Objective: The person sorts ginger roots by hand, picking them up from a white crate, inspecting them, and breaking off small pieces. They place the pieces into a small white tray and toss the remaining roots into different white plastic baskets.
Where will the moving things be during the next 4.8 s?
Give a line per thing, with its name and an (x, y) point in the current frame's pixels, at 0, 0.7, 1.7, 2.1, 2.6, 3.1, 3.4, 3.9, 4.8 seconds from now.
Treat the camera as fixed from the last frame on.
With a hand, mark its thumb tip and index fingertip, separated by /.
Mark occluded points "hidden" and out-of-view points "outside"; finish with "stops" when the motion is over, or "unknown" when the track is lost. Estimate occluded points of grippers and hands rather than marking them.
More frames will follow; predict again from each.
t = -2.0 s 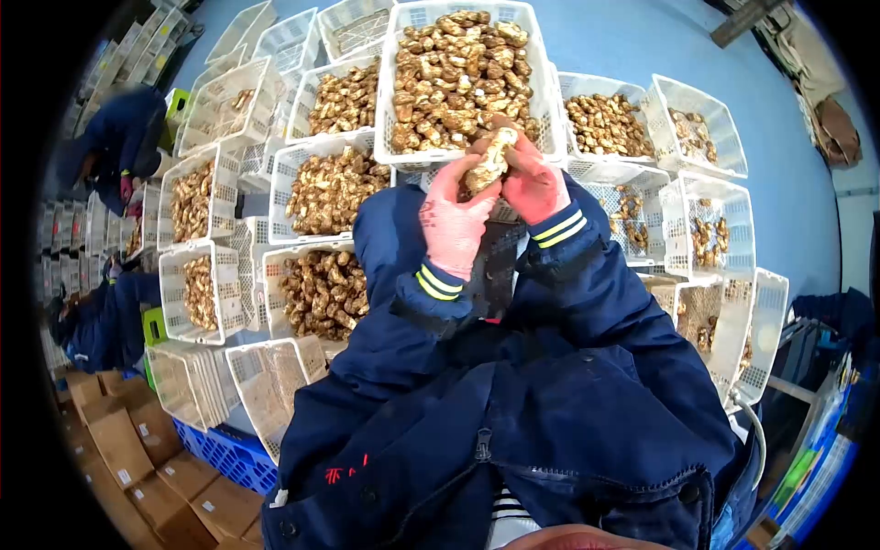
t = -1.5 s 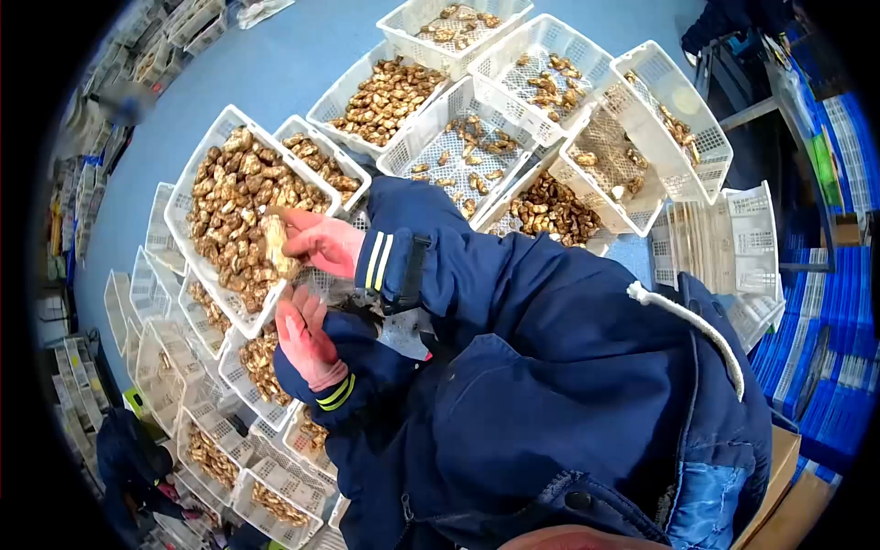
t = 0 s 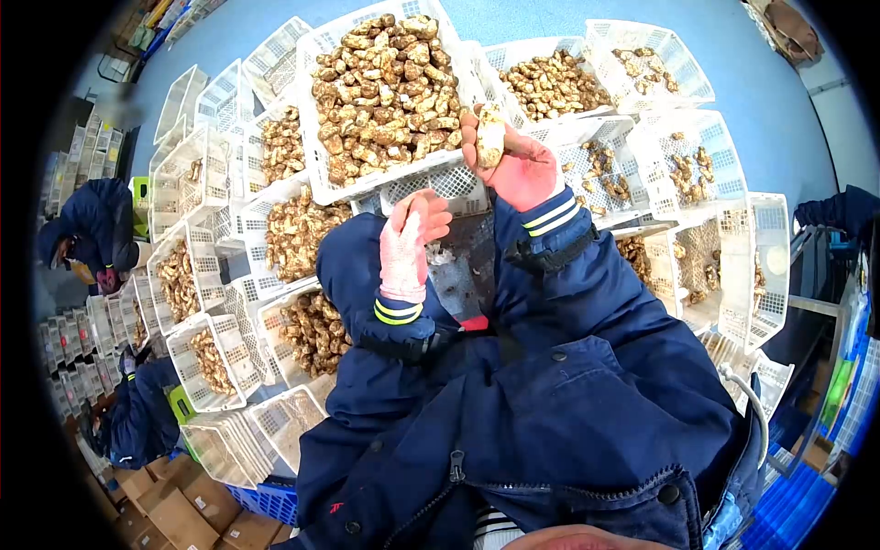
large pale mushroom-like root: (490, 137) (525, 131) (563, 127) (560, 128) (559, 128) (559, 131) (559, 131) (567, 130) (568, 127)
right hand: (515, 122)/(482, 109) (547, 117)/(525, 99) (587, 121)/(573, 104) (583, 123)/(565, 98) (576, 126)/(563, 98) (577, 124)/(561, 103) (578, 123)/(560, 102) (583, 124)/(568, 101) (576, 127)/(562, 104)

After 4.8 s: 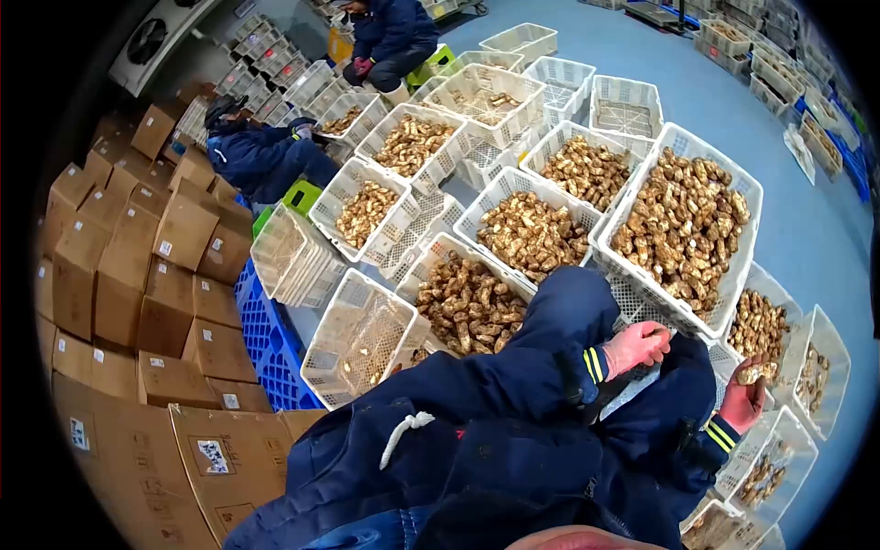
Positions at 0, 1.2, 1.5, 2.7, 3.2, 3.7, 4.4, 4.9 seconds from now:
large pale mushroom-like root: (756, 373) (764, 369) (765, 369) (759, 364) (753, 444) (722, 457) hidden hidden
left hand: (662, 333)/(668, 335) (664, 325)/(666, 328) (663, 325)/(667, 329) (661, 326)/(663, 328) (662, 333)/(667, 332) (663, 332)/(664, 333) (665, 334)/(667, 338) (654, 307)/(659, 314)
right hand: (761, 377)/(766, 356) (774, 379)/(782, 357) (775, 381)/(781, 353) (778, 376)/(777, 351) (759, 451)/(768, 436) (731, 460)/(737, 449) (731, 508)/(734, 497) (691, 277)/(693, 263)

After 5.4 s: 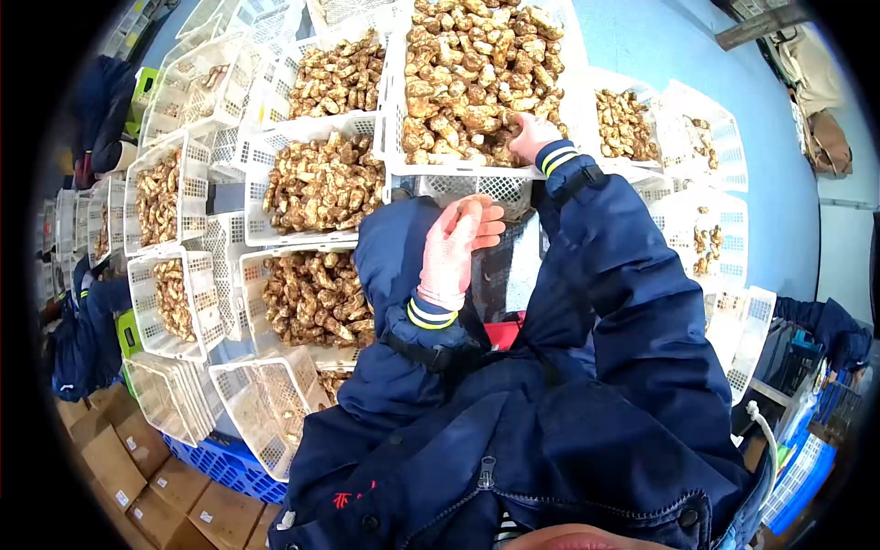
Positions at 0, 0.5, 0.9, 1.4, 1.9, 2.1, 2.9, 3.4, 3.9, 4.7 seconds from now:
short brown-capped root: hidden (504, 135) (515, 173) (484, 208) (463, 232) (463, 232) (472, 226) (483, 218) (349, 205) hidden
left hand: (471, 201)/(487, 197) (492, 209)/(504, 202) (503, 199)/(523, 194) (482, 194)/(493, 185) (427, 196)/(444, 181) (415, 202)/(437, 186) (454, 191)/(467, 189) (472, 221)/(483, 208) (343, 211)/(350, 190) (309, 123)/(326, 103)
right hand: (508, 138)/(512, 115) (507, 142)/(508, 132) (547, 209)/(551, 155) (551, 162)/(542, 143) (480, 210)/(476, 208) (477, 219)/(478, 216) (458, 230)/(462, 229) (511, 248)/(501, 233) (439, 138)/(450, 126) (445, 129)/(448, 126)

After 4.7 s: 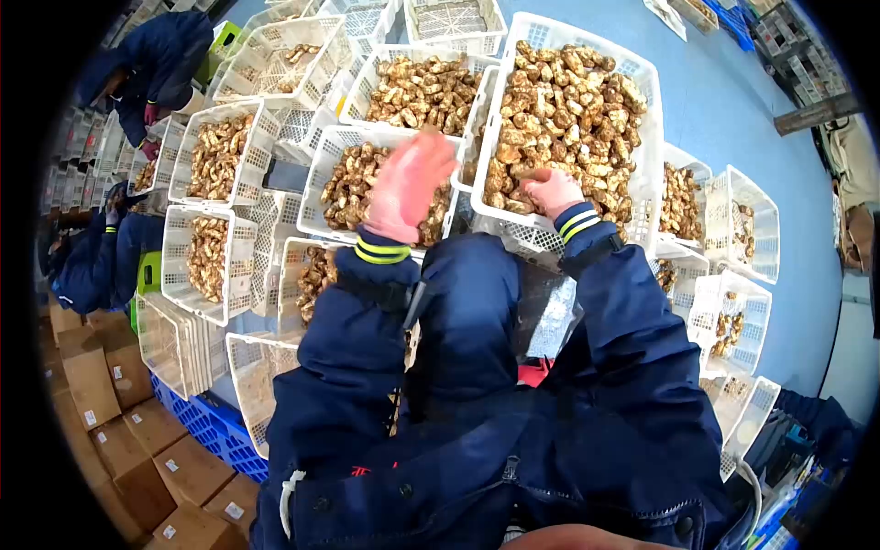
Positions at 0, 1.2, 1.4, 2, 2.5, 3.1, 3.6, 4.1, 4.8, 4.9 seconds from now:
small tapered tan root: (524, 179) (380, 55) hidden hidden hidden hidden hidden hidden hidden hidden
mottled brown root: hidden hidden hidden (573, 192) (594, 224) (550, 198) (563, 190) (543, 230) (599, 225) (607, 223)
left hand: (415, 144)/(431, 128) (393, 112)/(423, 99) (419, 143)/(454, 130) (520, 219)/(537, 217) (538, 234)/(553, 234) (519, 237)/(539, 239) (514, 235)/(533, 233) (541, 235)/(549, 222) (541, 236)/(556, 228) (546, 240)/(563, 241)
right hand: (526, 180)/(527, 176) (555, 209)/(550, 194) (556, 211)/(542, 195) (609, 191)/(597, 184) (616, 220)/(597, 187) (555, 203)/(544, 188) (566, 196)/(566, 181) (594, 250)/(594, 223) (624, 247)/(609, 196) (632, 248)/(620, 193)

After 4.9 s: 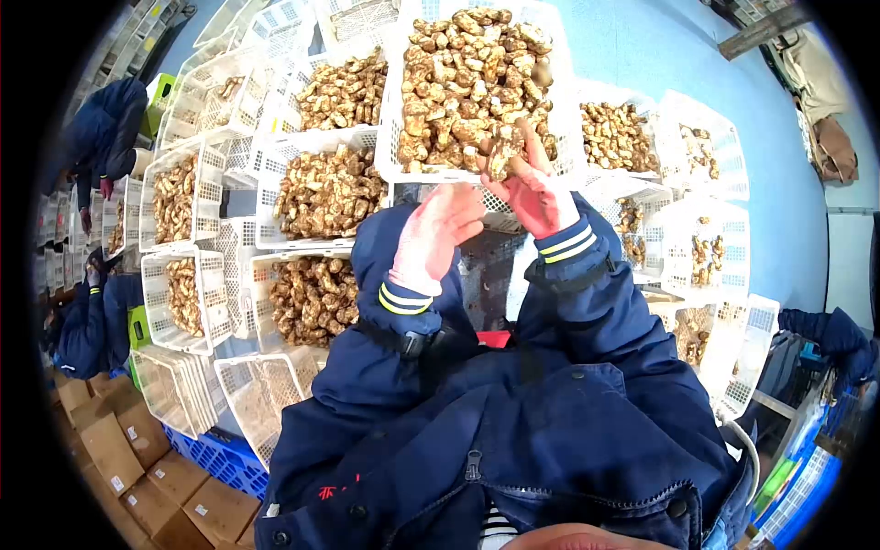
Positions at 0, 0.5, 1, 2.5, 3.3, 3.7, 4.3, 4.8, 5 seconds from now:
mottled brown root: (503, 153) (502, 166) (491, 176) hidden hidden hidden hidden hidden hidden
slender pale capped root: hidden hidden hidden hidden (438, 143) (424, 165) (419, 187) (451, 174) (455, 174)
left hand: (443, 185)/(468, 185) (470, 195)/(506, 207) (480, 206)/(504, 211) (394, 198)/(425, 194) (395, 200)/(420, 191) (417, 181)/(432, 170) (409, 194)/(440, 190) (432, 198)/(464, 205) (435, 199)/(464, 209)
right hand: (531, 168)/(514, 123) (538, 171)/(506, 128) (506, 189)/(489, 141) (422, 143)/(422, 141) (440, 136)/(445, 123) (442, 140)/(432, 139) (429, 171)/(408, 151) (455, 169)/(442, 132) (463, 176)/(452, 131)

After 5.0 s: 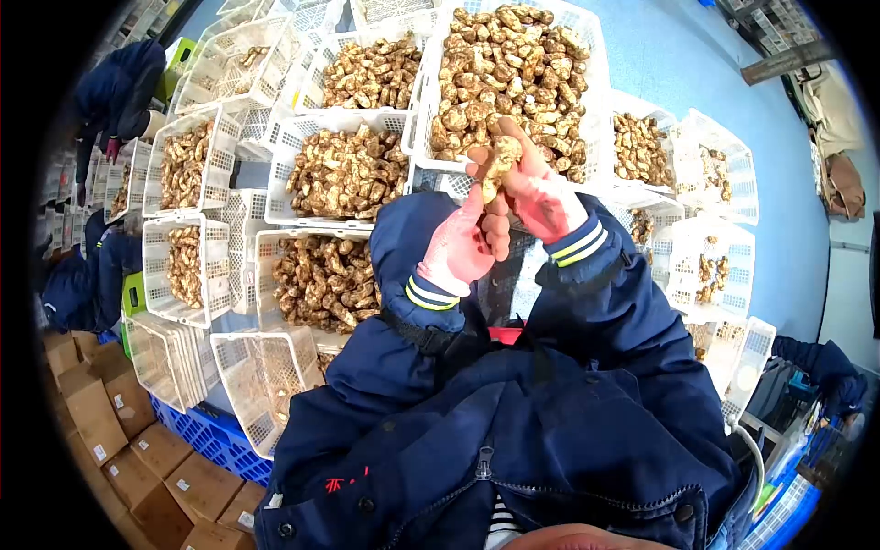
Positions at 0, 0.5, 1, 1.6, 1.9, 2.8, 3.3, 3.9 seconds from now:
slender pale capped root: (499, 166) (514, 175) (507, 176) (511, 168) (518, 173) (503, 207) (508, 211) (417, 68)
left hand: (475, 189)/(502, 202) (493, 192)/(523, 202) (471, 188)/(500, 204) (489, 195)/(511, 201) (492, 195)/(515, 209) (466, 187)/(498, 181) (483, 192)/(506, 182) (462, 195)/(490, 189)
right hand: (513, 169)/(499, 123) (525, 180)/(515, 135) (528, 177)/(510, 138) (534, 172)/(521, 137) (537, 180)/(511, 150) (565, 205)/(554, 177) (517, 225)/(523, 202) (491, 68)/(493, 60)

